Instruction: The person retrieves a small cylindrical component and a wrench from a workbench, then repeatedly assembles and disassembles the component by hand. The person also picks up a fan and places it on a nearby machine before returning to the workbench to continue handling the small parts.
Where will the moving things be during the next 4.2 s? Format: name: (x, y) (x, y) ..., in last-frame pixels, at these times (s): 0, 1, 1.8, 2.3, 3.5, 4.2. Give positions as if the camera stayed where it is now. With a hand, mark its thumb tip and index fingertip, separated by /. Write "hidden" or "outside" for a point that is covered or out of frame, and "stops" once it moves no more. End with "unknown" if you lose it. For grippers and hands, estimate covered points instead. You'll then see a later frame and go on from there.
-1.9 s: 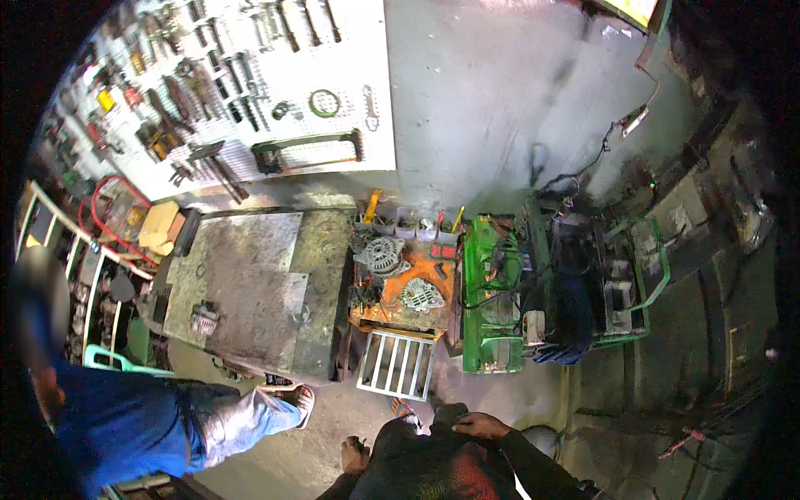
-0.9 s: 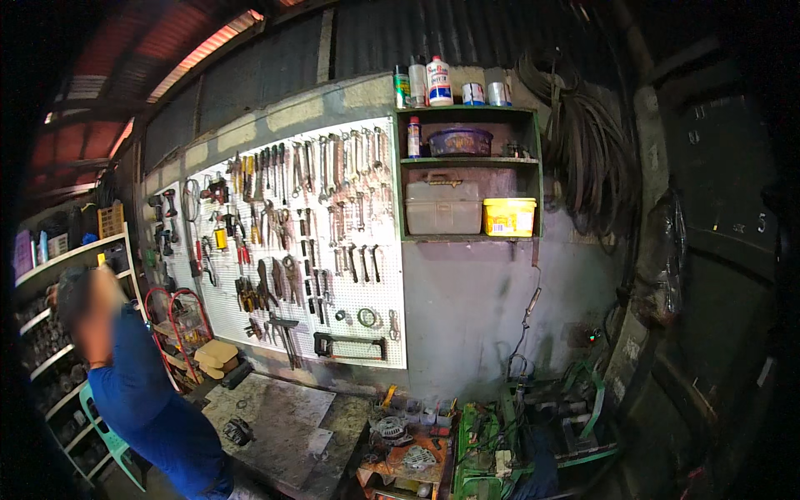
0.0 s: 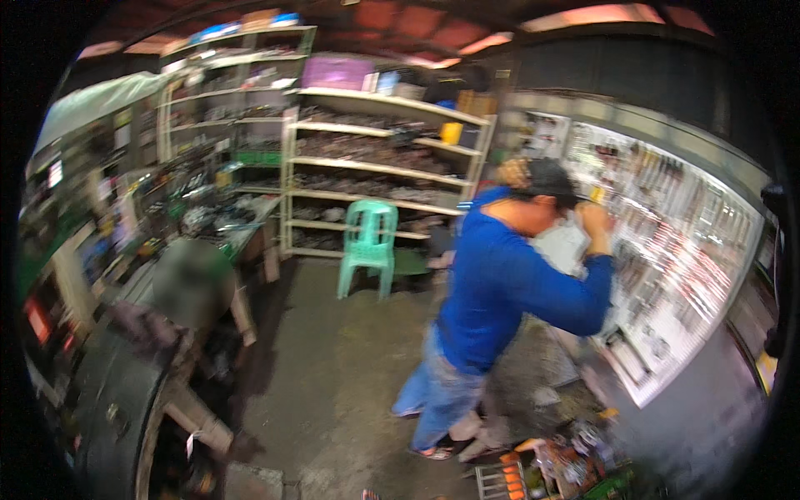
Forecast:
right hand: (421, 499)/(421, 499) (340, 489)/(336, 493) (287, 470)/(288, 468) outside unknown

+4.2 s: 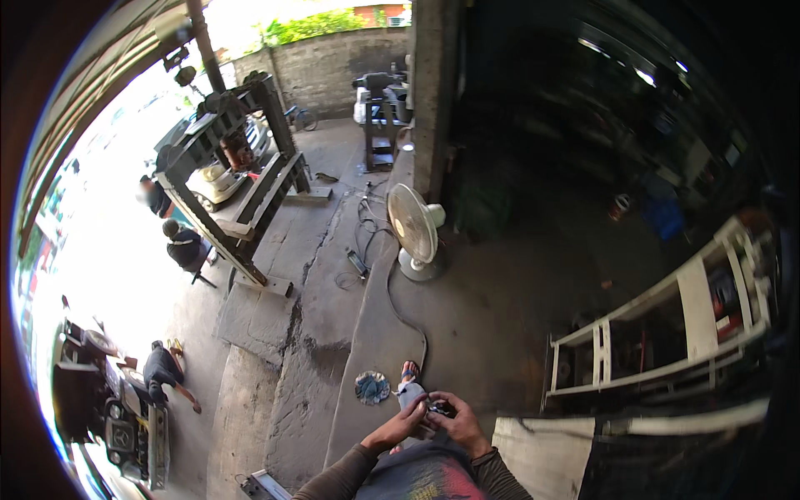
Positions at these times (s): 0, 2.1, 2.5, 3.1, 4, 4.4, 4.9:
small black solenoid cap with copper studs: (439, 407) hidden hidden (352, 179) (441, 255) (435, 232) (438, 240)
black power cord with plug: (400, 315) (360, 252) (347, 175) (318, 255) (364, 222) (409, 235) (419, 217)
gray piece of sandpaper: (411, 396) hidden hidden hidden (421, 255) hidden hidden
left hand: (421, 407)/(428, 400) (352, 194)/(354, 196) (336, 115)/(337, 115) (319, 152)/(322, 153) (380, 137)/(382, 140) (405, 153)/(404, 158) (412, 153)/(410, 157)

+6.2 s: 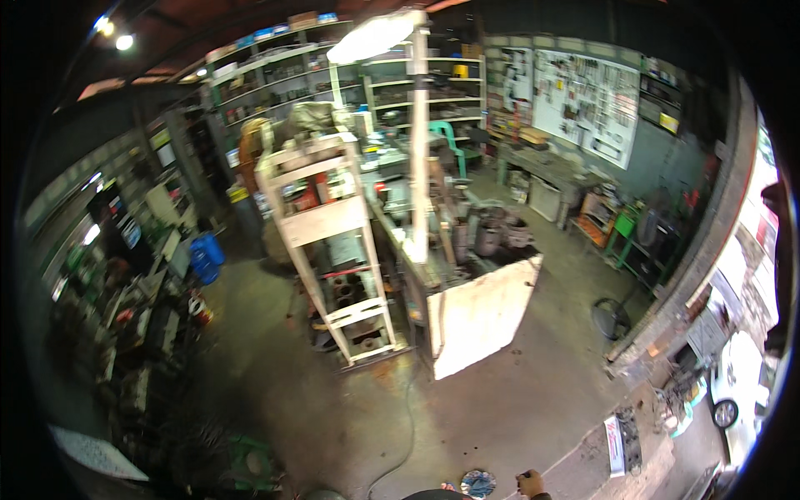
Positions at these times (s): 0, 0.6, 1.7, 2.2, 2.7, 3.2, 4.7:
small black solenoid cap with copper studs: hidden (538, 478) (637, 287) (670, 247) hidden hidden hidden
black pedestal fan: (650, 269) (650, 269) (650, 269) (650, 269) (657, 239) (659, 220) (663, 211)
left hand: (334, 489)/(332, 495) (539, 279)/(540, 296) unknown
right hand: (513, 475)/(513, 475) (535, 473)/(533, 477) (634, 283)/(634, 288) (667, 244)/(670, 247) (645, 265)/(647, 270) (633, 303)/(634, 308) (647, 251)/(650, 255)

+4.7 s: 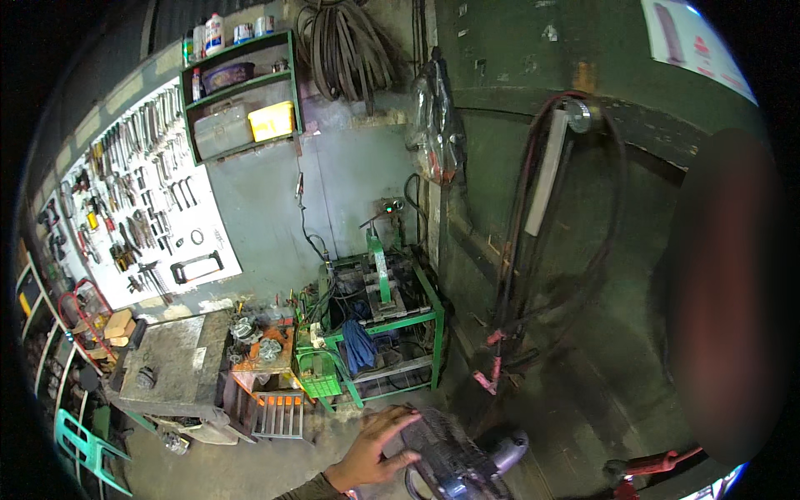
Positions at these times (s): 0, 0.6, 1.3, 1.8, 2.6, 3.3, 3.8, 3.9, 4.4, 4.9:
black pedestal fan: (460, 462) (513, 479) stops
gray piece of sandpaper: hidden (318, 404) (374, 210) (375, 219) hidden hidden hidden hidden hidden hidden
left hand: (417, 458)/(413, 419) (289, 408)/(297, 412) (264, 412)/(268, 414) (267, 412)/(271, 418) (265, 421)/(268, 426) (248, 488)/(252, 490) (269, 423)/(274, 425) (267, 409)/(273, 411) (185, 346)/(183, 347) (117, 398)/(112, 398)
right hand: (449, 470)/(454, 461) (313, 397)/(318, 390) (384, 214)/(380, 201) (382, 219)/(378, 212) (391, 187)/(396, 181) (328, 407)/(332, 404) (341, 395)/(347, 403) (338, 383)/(344, 390) (319, 333)/(318, 339) (304, 275)/(294, 283)

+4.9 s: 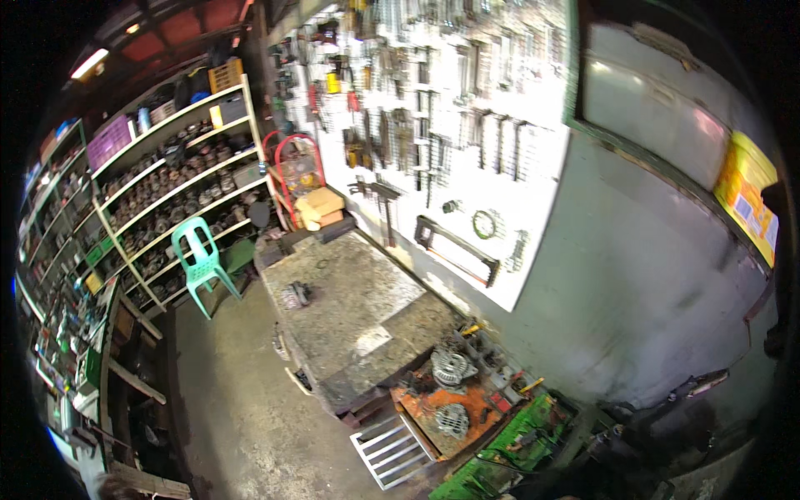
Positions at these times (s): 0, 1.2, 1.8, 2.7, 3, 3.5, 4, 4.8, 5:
small black solenoid cap with copper studs: hidden (134, 392) (155, 433) (127, 451) (121, 455) (105, 451) (102, 461) (103, 487) (117, 498)
metal wrench: hidden hidden hidden hidden (70, 360) (58, 346) (80, 429) (107, 482) (116, 493)
left hand: (146, 477)/(142, 463) (119, 390)/(128, 378) (149, 432)/(151, 428) (126, 469)/(125, 465) (120, 461)/(121, 458) (105, 459)/(104, 454) (101, 472)/(101, 463) (102, 494)/(105, 489) outside
right hand: outside (219, 393)/(222, 388) (161, 396)/(163, 396) (68, 365)/(69, 363) (68, 361)/(70, 356) (56, 344)/(55, 346) (79, 423)/(83, 429) (105, 481)/(108, 479) (114, 493)/(117, 490)

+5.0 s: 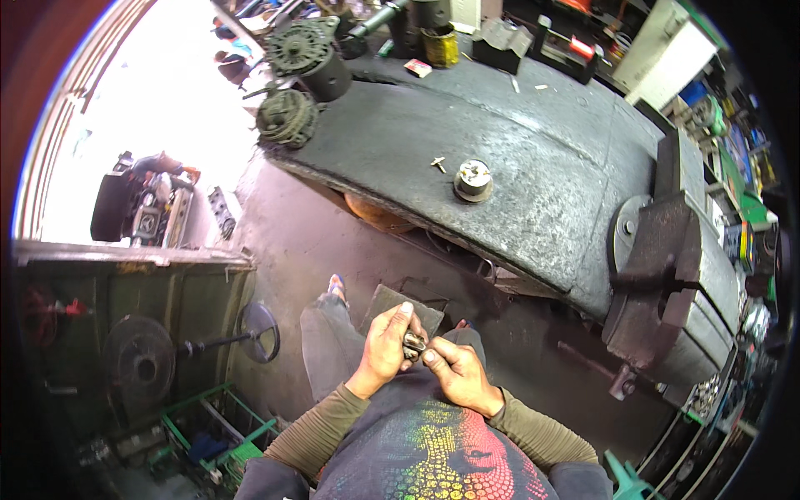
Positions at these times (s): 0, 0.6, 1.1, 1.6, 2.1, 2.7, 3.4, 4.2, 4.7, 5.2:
small black solenoid cap with copper studs: (412, 345) (381, 289) (370, 313) (372, 297) (374, 277) (384, 281) (403, 300) (394, 287) (396, 294) (387, 272)
metal wrench: (426, 354) hidden hidden hidden (386, 290) (392, 296) (395, 298) (398, 300) (391, 313) (499, 235)
left hand: (405, 302)/(416, 331) (385, 269)/(386, 286) (370, 294)/(374, 307) (382, 315)/(385, 317) (373, 263)/(372, 266) (378, 266)/(381, 276) (403, 301)/(398, 299) (393, 267)/(390, 281) (405, 279)/(392, 286) (388, 253)/(383, 266)
right hand: (424, 352)/(431, 361) (383, 296)/(388, 296) (372, 318)/(379, 315) (380, 324)/(385, 319) (399, 298)/(402, 291) (402, 298)/(391, 301) (404, 323)/(409, 318) (402, 308)/(394, 307) (420, 318)/(416, 312) (440, 267)/(441, 259)

